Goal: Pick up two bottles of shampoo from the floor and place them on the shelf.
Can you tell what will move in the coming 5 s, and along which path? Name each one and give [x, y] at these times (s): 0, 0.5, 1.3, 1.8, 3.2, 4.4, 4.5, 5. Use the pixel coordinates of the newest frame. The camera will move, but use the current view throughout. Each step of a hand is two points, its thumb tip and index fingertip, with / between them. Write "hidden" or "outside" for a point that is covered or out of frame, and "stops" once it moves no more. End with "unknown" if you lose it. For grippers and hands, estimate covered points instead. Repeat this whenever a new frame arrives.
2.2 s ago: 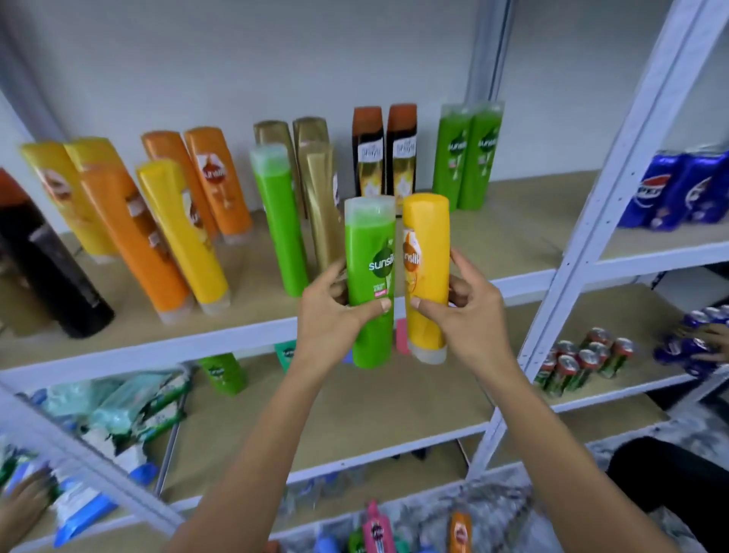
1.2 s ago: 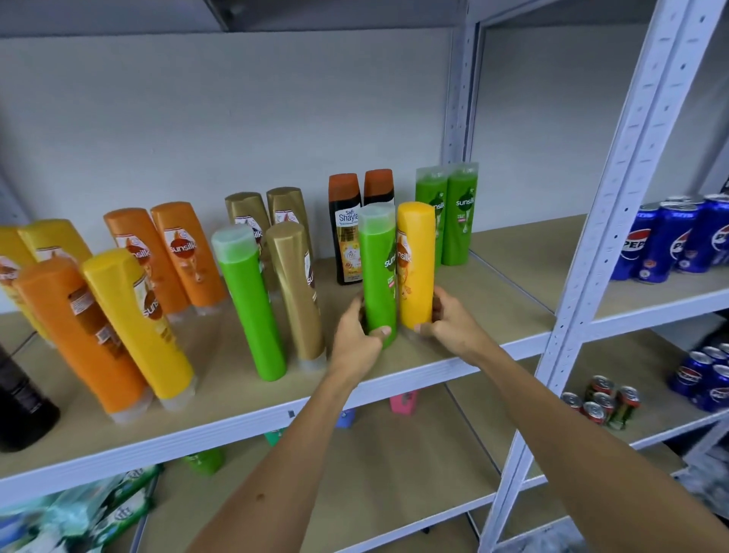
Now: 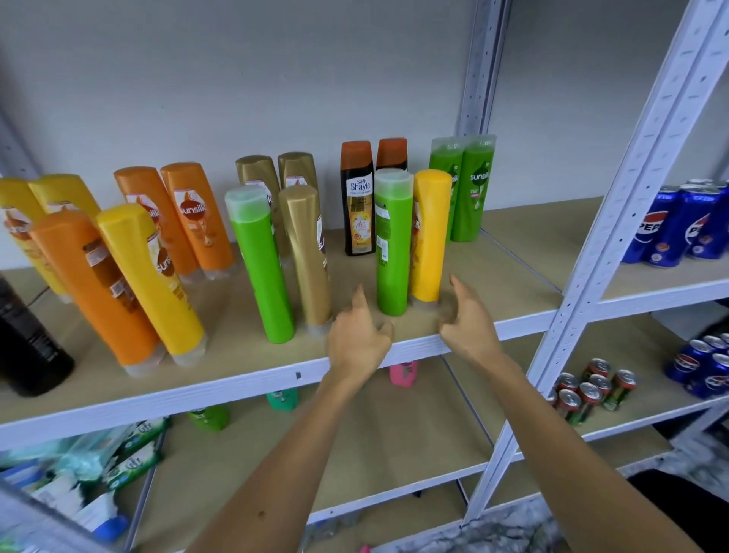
left hand: [388, 320]/[356, 286] [366, 479]/[361, 427] outside outside outside outside outside outside
right hand: [442, 319]/[446, 280] [432, 461]/[425, 422] outside outside outside outside outside outside

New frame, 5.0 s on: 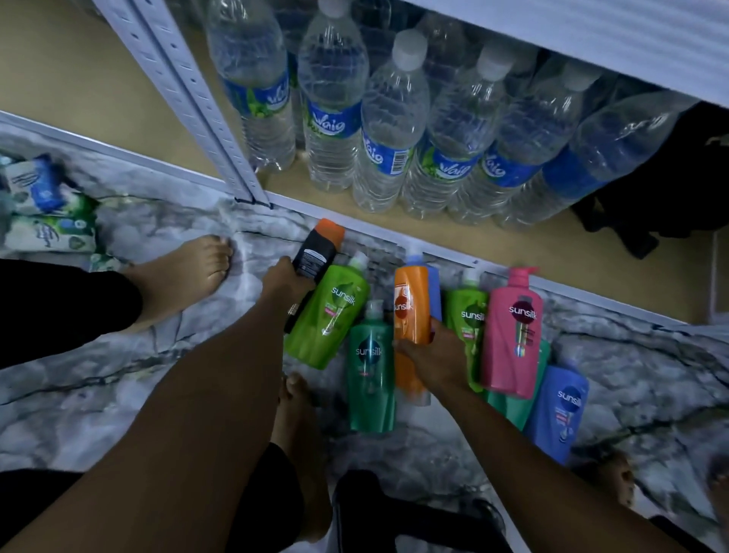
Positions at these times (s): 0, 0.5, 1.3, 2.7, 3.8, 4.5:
black bottle with orange cap: [310, 268] [335, 269] [454, 446] [468, 419] hidden hidden
orange shampoo bottle: [412, 331] [450, 373] [537, 516] [539, 466] hidden hidden
left hand: [313, 286]/[294, 272] [337, 304]/[322, 272] [474, 507]/[467, 463] [505, 477]/[464, 417] unknown
right hand: [393, 338]/[413, 324] [431, 386]/[444, 372] [504, 507]/[524, 488] [506, 471]/[518, 446] unknown

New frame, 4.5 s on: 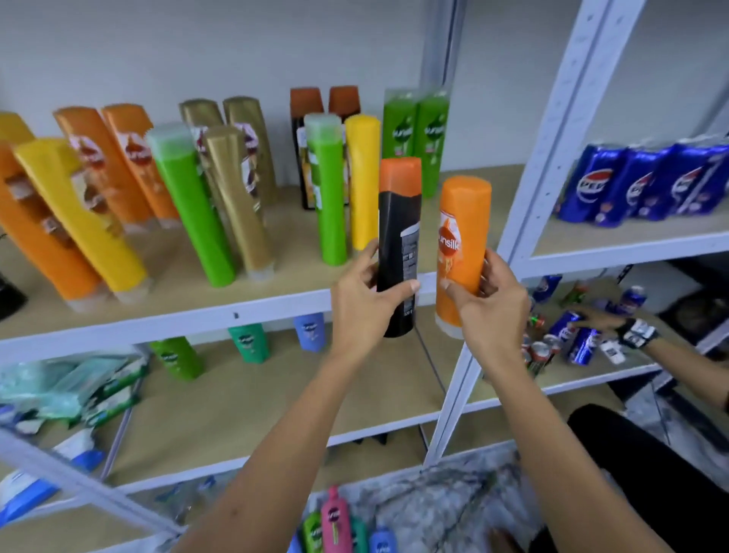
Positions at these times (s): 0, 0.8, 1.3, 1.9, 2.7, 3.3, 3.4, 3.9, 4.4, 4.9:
black bottle with orange cap: [399, 247] [420, 188] [424, 188] [427, 187] [427, 208] [427, 208] hidden hidden hidden hidden
orange shampoo bottle: [461, 257] [472, 175] [467, 181] [462, 181] [463, 179] hidden hidden hidden hidden hidden
left hand: [417, 289]/[387, 238] [441, 216]/[412, 177] [437, 245]/[421, 210] [431, 245]/[432, 211] [408, 313]/[408, 274] [264, 492]/[261, 482] [252, 515]/[250, 523] outside outside outside
right hand: [444, 280]/[470, 248] [459, 197]/[485, 176] [449, 228]/[475, 195] [450, 236]/[471, 197] [444, 320]/[452, 269] [324, 486]/[327, 468] [310, 518]/[313, 509] outside outside outside

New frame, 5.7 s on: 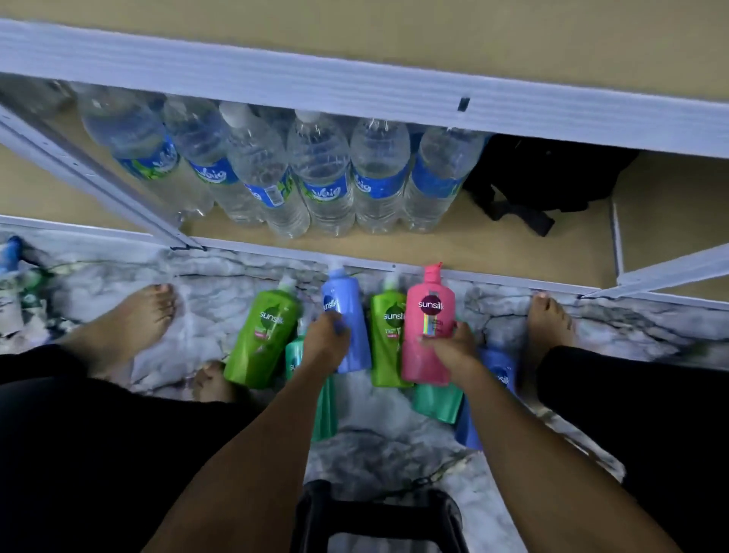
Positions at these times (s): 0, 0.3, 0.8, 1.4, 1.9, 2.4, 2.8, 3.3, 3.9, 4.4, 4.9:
light blue pump bottle: [346, 320] [349, 321] [355, 324] [352, 347] [273, 350] outside outside outside outside outside outside
pink pump bottle: [428, 328] [430, 326] [432, 327] [427, 369] [381, 363] hidden outside outside outside outside outside
left hand: [339, 331]/[339, 331] [361, 329]/[335, 316] [374, 329]/[337, 304] [373, 354]/[331, 318] [309, 350]/[266, 326] outside outside outside outside [179, 270]/[151, 243] [254, 381]/[235, 365]
right hand: [407, 343]/[433, 334] [405, 337]/[439, 312] [410, 340]/[450, 303] [402, 380]/[426, 359] [360, 380]/[380, 329] [58, 103]/outside outside outside outside [286, 237]/[298, 161] [387, 392]/[398, 371]

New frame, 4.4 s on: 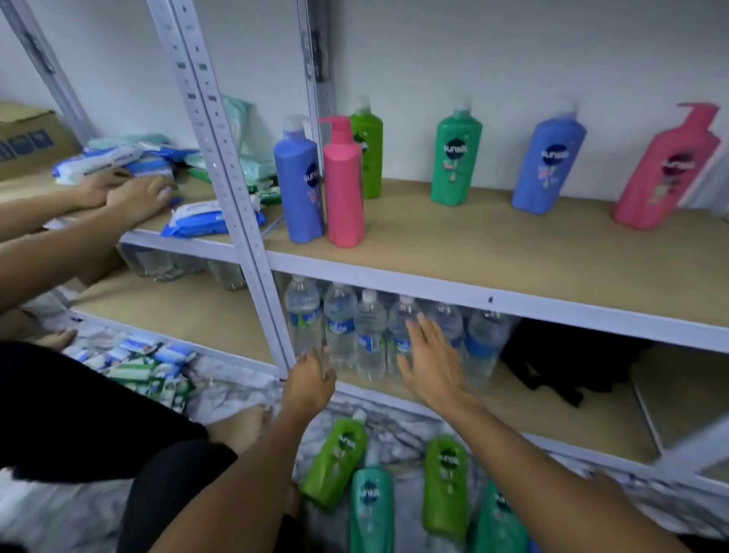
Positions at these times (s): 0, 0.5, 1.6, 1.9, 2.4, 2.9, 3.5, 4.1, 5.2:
lime green pump bottle: [445, 485] [445, 485] [453, 479] [455, 478] [435, 458] [408, 381] [411, 208] [408, 188] [408, 194]
teal pump bottle: [501, 522] [501, 522] [492, 521] [491, 520] [489, 487] [469, 406] [488, 222] [461, 192] [455, 197]
left hand: [330, 368]/[316, 353] [346, 469]/[329, 460] [461, 496]/[428, 471] [464, 498]/[440, 477] [445, 484]/[428, 464] [418, 423]/[402, 386] [428, 239]/[400, 209] [423, 239]/[385, 214] [331, 478]/[321, 465]
right hand: [399, 351]/[410, 316] [448, 510]/[456, 497] [477, 508]/[514, 512] [472, 526]/[502, 512] [470, 499]/[495, 471] [448, 431]/[481, 378] [456, 246]/[512, 199] [438, 246]/[477, 201] [401, 514]/[411, 501]

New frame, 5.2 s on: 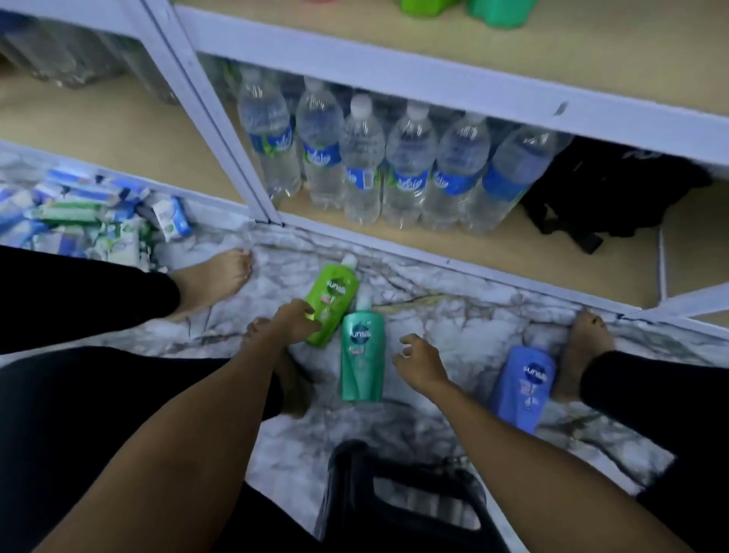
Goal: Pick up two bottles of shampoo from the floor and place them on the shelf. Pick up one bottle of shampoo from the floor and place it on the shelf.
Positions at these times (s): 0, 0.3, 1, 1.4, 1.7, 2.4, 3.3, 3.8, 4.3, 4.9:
lime green pump bottle: [329, 302] [329, 300] [347, 339] [414, 316] [519, 252] outside outside outside hidden hidden
teal pump bottle: [362, 353] [363, 355] [398, 360] [483, 347] [592, 299] outside outside outside hidden hidden
blue pump bottle: [523, 389] [523, 389] [523, 389] [523, 389] [523, 389] [523, 389] [523, 389] [523, 389] [519, 392] [497, 388]
left hand: [321, 326]/[309, 312] [324, 314]/[294, 293] [364, 358]/[345, 358] [416, 351]/[410, 328] [515, 312]/[502, 259] outside [690, 56]/outside [561, 194]/[573, 122] [477, 338]/[463, 311] [454, 360]/[452, 331]
right hand: [393, 358]/[403, 344] [350, 352]/[377, 346] [380, 355]/[410, 347] [464, 340]/[498, 333] [556, 296]/[616, 282] outside [707, 50]/outside [605, 261]/[635, 225] [526, 383]/[539, 393] [491, 374]/[504, 376]

